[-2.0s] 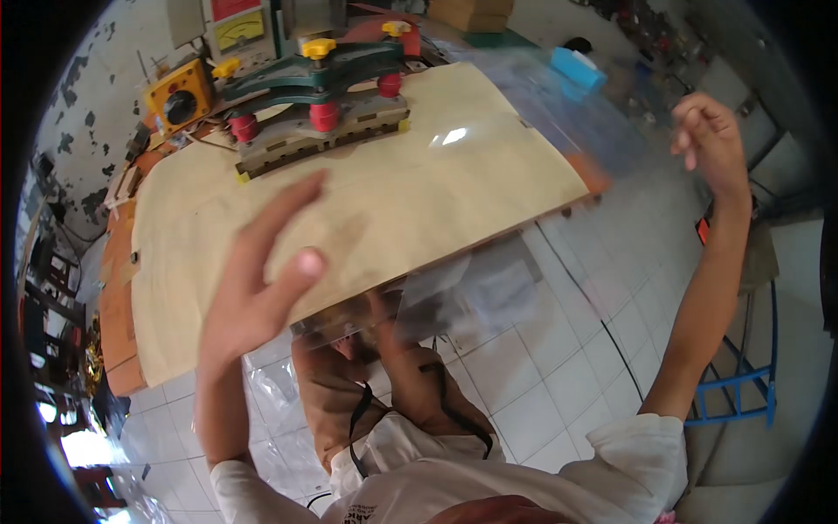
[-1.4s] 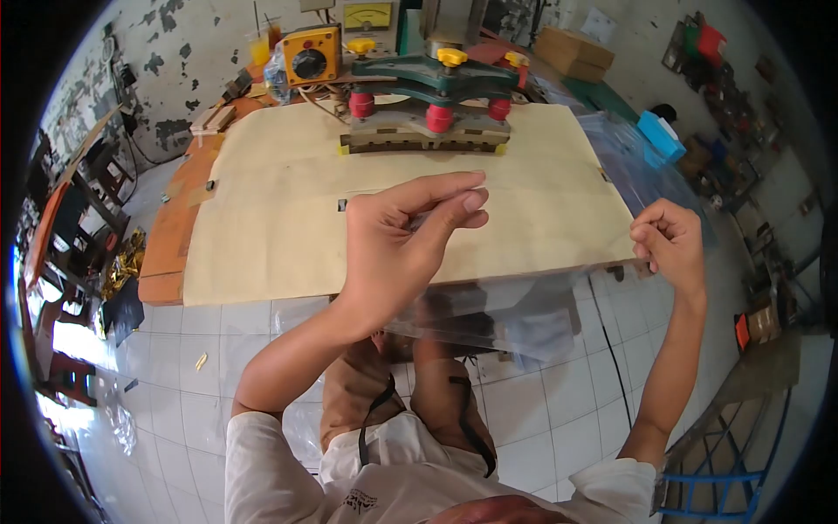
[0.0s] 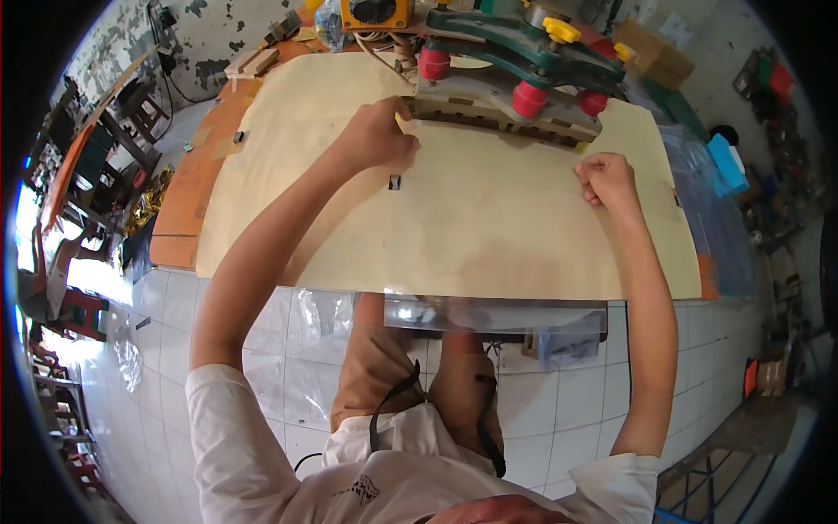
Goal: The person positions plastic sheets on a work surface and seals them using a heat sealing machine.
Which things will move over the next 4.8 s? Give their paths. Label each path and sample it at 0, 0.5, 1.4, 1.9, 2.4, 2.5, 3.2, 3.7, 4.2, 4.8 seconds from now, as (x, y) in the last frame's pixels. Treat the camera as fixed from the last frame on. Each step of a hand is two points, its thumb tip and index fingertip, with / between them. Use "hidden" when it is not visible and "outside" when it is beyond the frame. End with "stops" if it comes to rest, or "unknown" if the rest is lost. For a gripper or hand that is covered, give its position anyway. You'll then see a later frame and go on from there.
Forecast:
right hand: (580, 167)/(579, 171) (575, 155)/(580, 158) (548, 164)/(553, 156) (546, 165)/(549, 153) (546, 165)/(548, 154) (546, 165)/(549, 154) (547, 165)/(549, 154) (548, 164)/(551, 153) (548, 167)/(551, 151) (558, 168)/(557, 161)

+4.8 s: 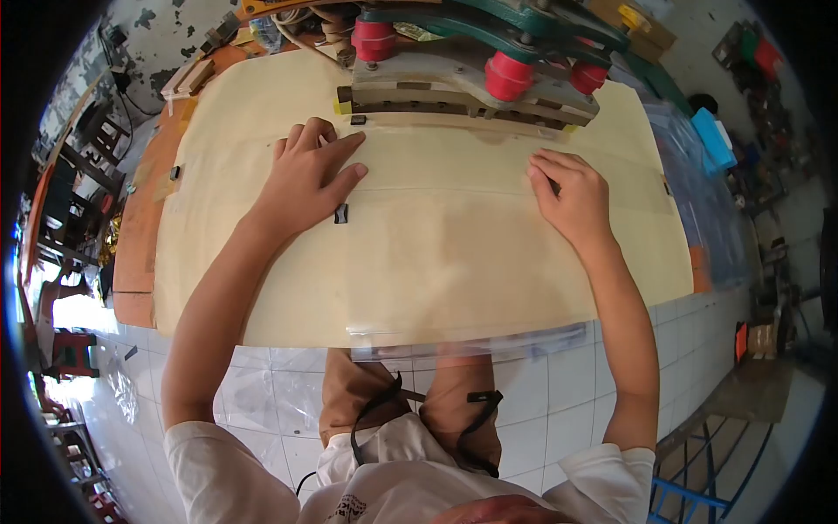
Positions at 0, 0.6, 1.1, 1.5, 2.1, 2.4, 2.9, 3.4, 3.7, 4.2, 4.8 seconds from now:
left hand: (358, 171)/(355, 140) (359, 170)/(356, 140) (354, 170)/(354, 140) (346, 166)/(348, 148) (297, 238)/(299, 195) (191, 260)/(191, 240) (182, 261)/(185, 241) (171, 270)/(175, 254) (154, 278)/(164, 282) unknown
right hand: (537, 171)/(536, 162) (538, 170)/(534, 162) (537, 169)/(535, 160) (535, 169)/(535, 160) (624, 211)/(622, 224) (689, 246)/(676, 278) (688, 254)/(675, 286) stops

